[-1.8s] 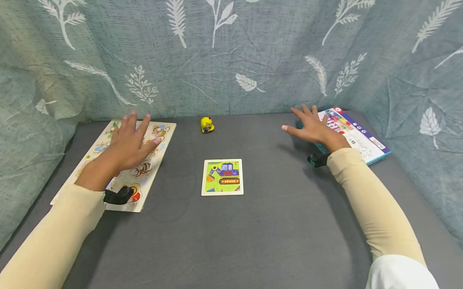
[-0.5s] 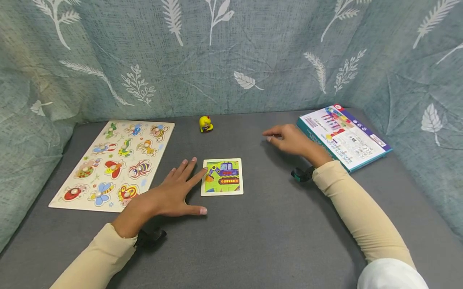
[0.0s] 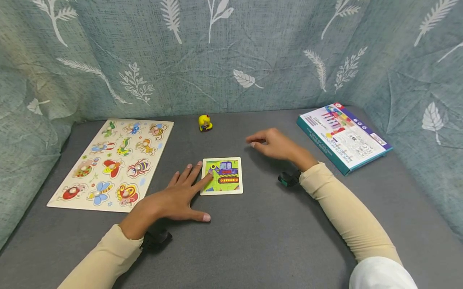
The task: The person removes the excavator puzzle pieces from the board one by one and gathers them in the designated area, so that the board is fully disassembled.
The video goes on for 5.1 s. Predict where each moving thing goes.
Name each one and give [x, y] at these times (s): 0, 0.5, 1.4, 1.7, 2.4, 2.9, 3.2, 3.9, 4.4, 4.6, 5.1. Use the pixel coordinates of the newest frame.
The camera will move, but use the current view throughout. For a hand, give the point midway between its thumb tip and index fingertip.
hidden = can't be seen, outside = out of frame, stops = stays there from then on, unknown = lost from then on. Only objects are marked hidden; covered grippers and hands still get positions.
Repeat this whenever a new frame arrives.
right hand: [240, 143] [223, 150] [204, 162] [203, 162] stops

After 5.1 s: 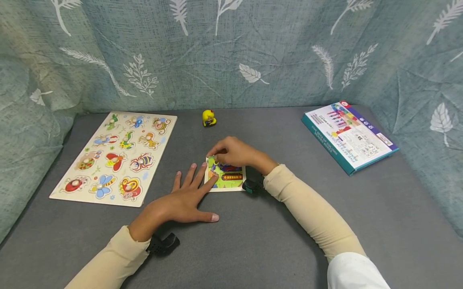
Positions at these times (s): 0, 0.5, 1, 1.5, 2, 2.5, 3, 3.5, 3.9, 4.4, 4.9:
green corner jigsaw piece with excavator arm: [213, 161] [213, 160] [211, 159] [218, 153] [223, 146] [234, 142] [246, 143] [253, 145] stops
left hand: [210, 192] [210, 192] [210, 192] [213, 184] [217, 185] [218, 188] unknown
right hand: [204, 156] [204, 155] [202, 154] [209, 148] [215, 141] [226, 135] [237, 137] [244, 138] [244, 140] [242, 142] [241, 137]

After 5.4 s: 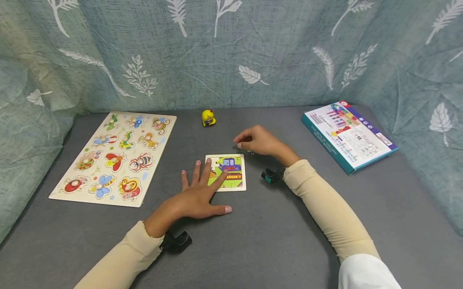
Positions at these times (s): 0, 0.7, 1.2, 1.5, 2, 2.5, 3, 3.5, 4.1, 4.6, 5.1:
right hand: [229, 143] [218, 142] [213, 146] [211, 149] [208, 151] [206, 154] [207, 155] [206, 157] stops

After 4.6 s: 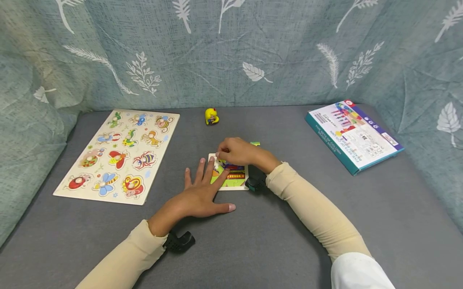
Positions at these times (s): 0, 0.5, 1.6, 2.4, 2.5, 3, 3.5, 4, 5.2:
jigsaw piece with yellow arm and cab window: [226, 162] [225, 162] [226, 162] [226, 162] [226, 162] [227, 160] [228, 160] [229, 159] [247, 150]
right hand: [210, 157] [211, 157] [212, 160] [213, 160] [213, 159] [214, 157] [214, 155] [215, 154] [232, 144]

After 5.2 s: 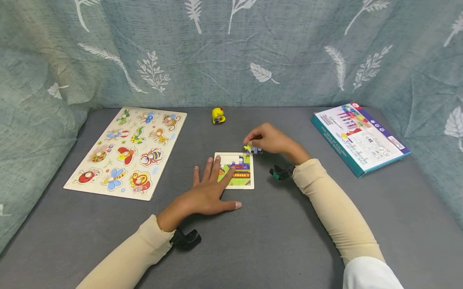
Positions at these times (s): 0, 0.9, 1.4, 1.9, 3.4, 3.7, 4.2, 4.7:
jigsaw piece with yellow arm and cab window: [252, 149] [269, 146] [275, 147] stops
right hand: [238, 143] [256, 140] [262, 142] [261, 141] [252, 137] [246, 134] [240, 138] [234, 147]

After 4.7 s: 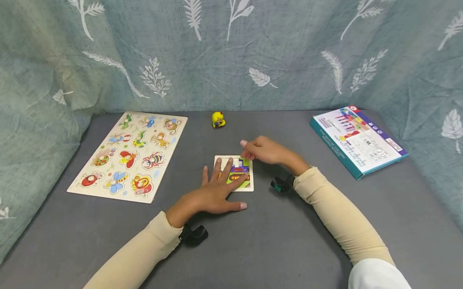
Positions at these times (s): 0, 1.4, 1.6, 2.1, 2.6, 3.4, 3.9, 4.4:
corner jigsaw piece with purple cab rear: [245, 162] [245, 162] [245, 162] [243, 163] [241, 160] [246, 157] [254, 153] [265, 151]
right hand: [234, 149] [228, 158] [228, 158] [228, 157] [233, 157] [234, 151] [242, 148] [253, 145]

